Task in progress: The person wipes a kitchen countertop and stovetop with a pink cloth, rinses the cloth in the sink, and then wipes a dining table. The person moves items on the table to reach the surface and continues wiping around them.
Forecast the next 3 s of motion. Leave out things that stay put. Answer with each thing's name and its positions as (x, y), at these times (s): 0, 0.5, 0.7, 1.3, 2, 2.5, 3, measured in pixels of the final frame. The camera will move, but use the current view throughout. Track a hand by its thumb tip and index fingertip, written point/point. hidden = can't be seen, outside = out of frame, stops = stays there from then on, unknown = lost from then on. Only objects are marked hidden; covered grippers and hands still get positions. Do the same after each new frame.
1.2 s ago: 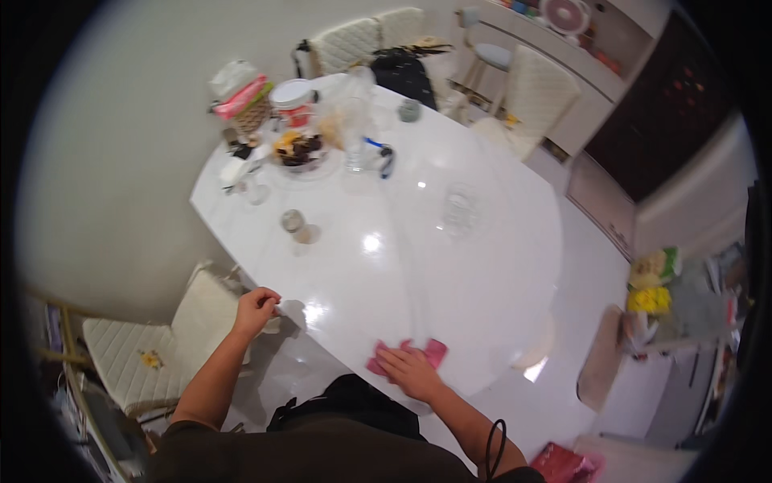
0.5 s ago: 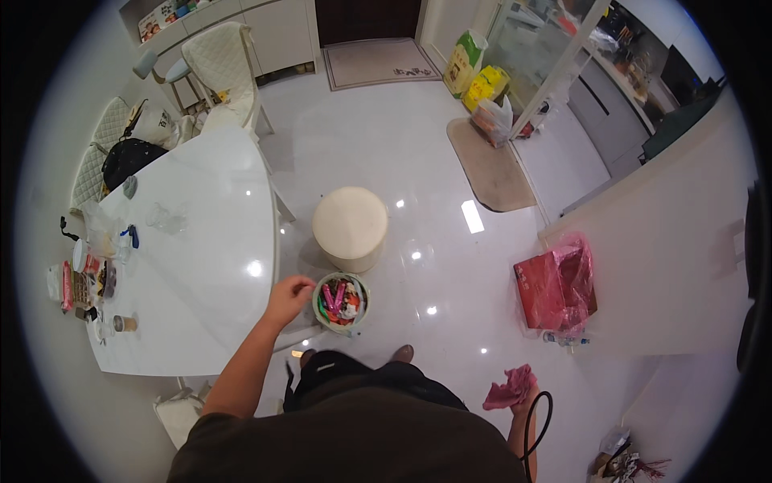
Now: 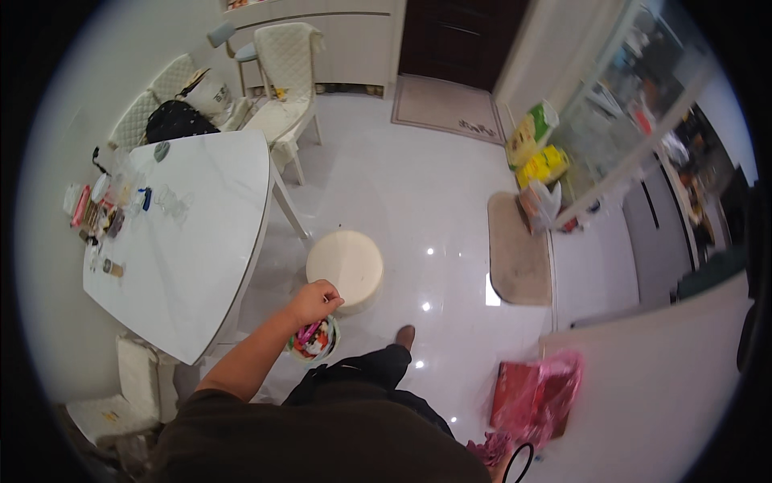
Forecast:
pink cloth: (489, 452) (524, 220) (475, 151) (265, 173) (304, 181) (302, 142) (388, 99)
gray-green cloth: (162, 151) (162, 151) (162, 151) (162, 151) (149, 165) (159, 183) (330, 138)
left hand: (341, 302)/(336, 300) (495, 220)/(490, 221) (472, 155)/(476, 160) (257, 167)/(257, 172) (296, 191)/(295, 199) (297, 141)/(304, 162) (392, 91)/(383, 120)
right hand: (506, 440)/(497, 437) (537, 208)/(526, 196) (480, 145)/(465, 137) (321, 91)/(318, 95) (157, 169)/(149, 168) (167, 187)/(158, 189) (324, 152)/(332, 163)

